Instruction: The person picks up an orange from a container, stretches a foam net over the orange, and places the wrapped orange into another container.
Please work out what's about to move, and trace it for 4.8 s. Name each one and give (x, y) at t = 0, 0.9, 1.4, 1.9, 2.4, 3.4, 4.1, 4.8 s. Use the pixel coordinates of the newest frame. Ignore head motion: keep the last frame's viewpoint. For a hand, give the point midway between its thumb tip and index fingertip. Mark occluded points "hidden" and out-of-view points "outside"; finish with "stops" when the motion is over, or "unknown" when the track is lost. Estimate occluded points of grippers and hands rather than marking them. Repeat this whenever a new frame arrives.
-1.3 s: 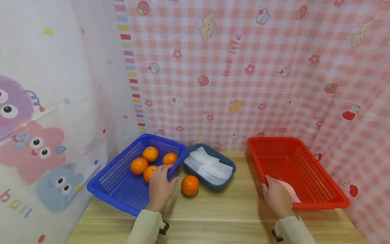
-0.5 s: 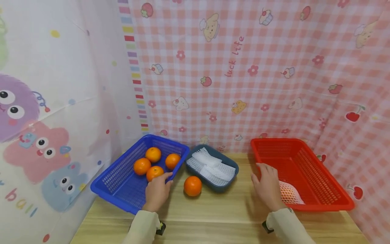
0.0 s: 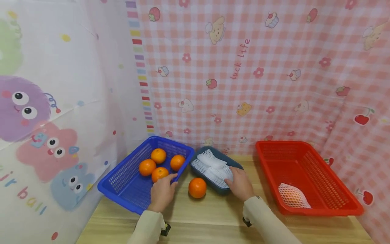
white foam net: (222, 171) (220, 171) (219, 169) (219, 163) (220, 168) (221, 167) (214, 176) (211, 182)
left hand: (177, 175) (178, 175) (177, 175) (177, 175) (177, 175) (177, 175) (195, 176) (199, 175)
right hand: (225, 171) (223, 175) (224, 172) (226, 167) (226, 170) (229, 163) (223, 170) (218, 177)

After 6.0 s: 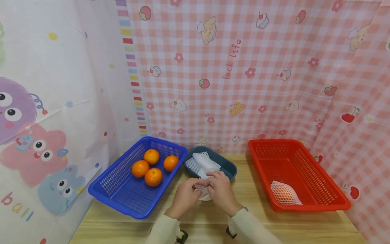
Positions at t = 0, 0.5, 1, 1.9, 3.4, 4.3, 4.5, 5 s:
orange: (191, 189) (191, 189) (192, 188) (193, 186) (211, 187) (204, 190) stops
white foam net: (204, 190) (205, 191) (205, 192) (210, 194) (212, 200) (205, 194) (203, 192) (204, 192)
left hand: (202, 184) (200, 184) (200, 183) (193, 182) (208, 183) (203, 183) (201, 183) (199, 178)
right hand: (206, 183) (204, 183) (202, 186) (208, 189) (210, 186) stops

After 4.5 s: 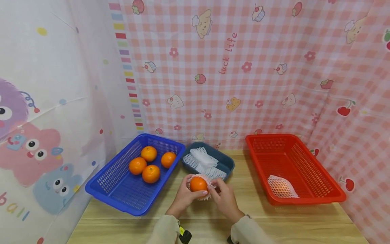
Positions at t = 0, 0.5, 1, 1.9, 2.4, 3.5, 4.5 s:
orange: (199, 186) (199, 186) (199, 184) (201, 190) (202, 193) (214, 189) (264, 168)
white foam net: (201, 188) (201, 188) (201, 184) (201, 190) (202, 193) (212, 189) (263, 167)
left hand: (199, 179) (196, 174) (195, 176) (194, 184) (197, 186) (166, 168) (169, 171)
right hand: (208, 183) (208, 182) (201, 191) (200, 186) (200, 189) (210, 185) (260, 165)

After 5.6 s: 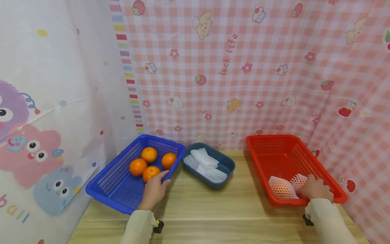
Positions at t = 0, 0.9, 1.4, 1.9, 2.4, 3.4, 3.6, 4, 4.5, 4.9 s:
orange: (151, 175) (151, 175) (151, 175) (151, 175) (151, 175) (152, 175) (153, 174) (155, 174) (153, 162) (167, 157)
white foam net: (300, 183) (308, 189) stops
left hand: (169, 172) (169, 172) (170, 172) (169, 171) (158, 159) (155, 169) (157, 170) (159, 170) (157, 158) (171, 152)
right hand: (296, 184) (278, 168) (256, 173) stops

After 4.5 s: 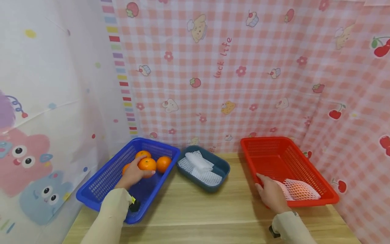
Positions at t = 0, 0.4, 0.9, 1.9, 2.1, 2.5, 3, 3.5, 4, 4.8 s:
orange: (147, 166) (161, 160) (185, 168) (188, 187) stops
left hand: (152, 161) (165, 155) (189, 163) (190, 182) (190, 182) (188, 175) (168, 171) (166, 175) stops
right hand: (252, 177) (252, 177) (252, 176) (252, 177) (252, 177) (252, 176) (252, 177) (237, 166) (207, 174) (205, 166)

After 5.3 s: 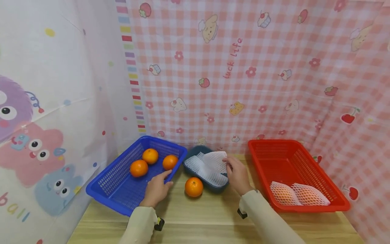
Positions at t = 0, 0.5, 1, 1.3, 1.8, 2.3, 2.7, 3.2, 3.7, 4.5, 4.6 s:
white foam net: (214, 162) (214, 171) (206, 175) (205, 177) (205, 183) (206, 182) (207, 184) (207, 185) (208, 189) stops
left hand: (172, 173) (174, 171) (201, 172) (204, 171) (203, 173) (197, 179) (201, 178) (203, 180) (203, 185) (196, 175) (195, 176)
right hand: (222, 160) (221, 169) (208, 175) (203, 177) (205, 172) (209, 171) (211, 177) (205, 178) (208, 178) (209, 184) (210, 185)

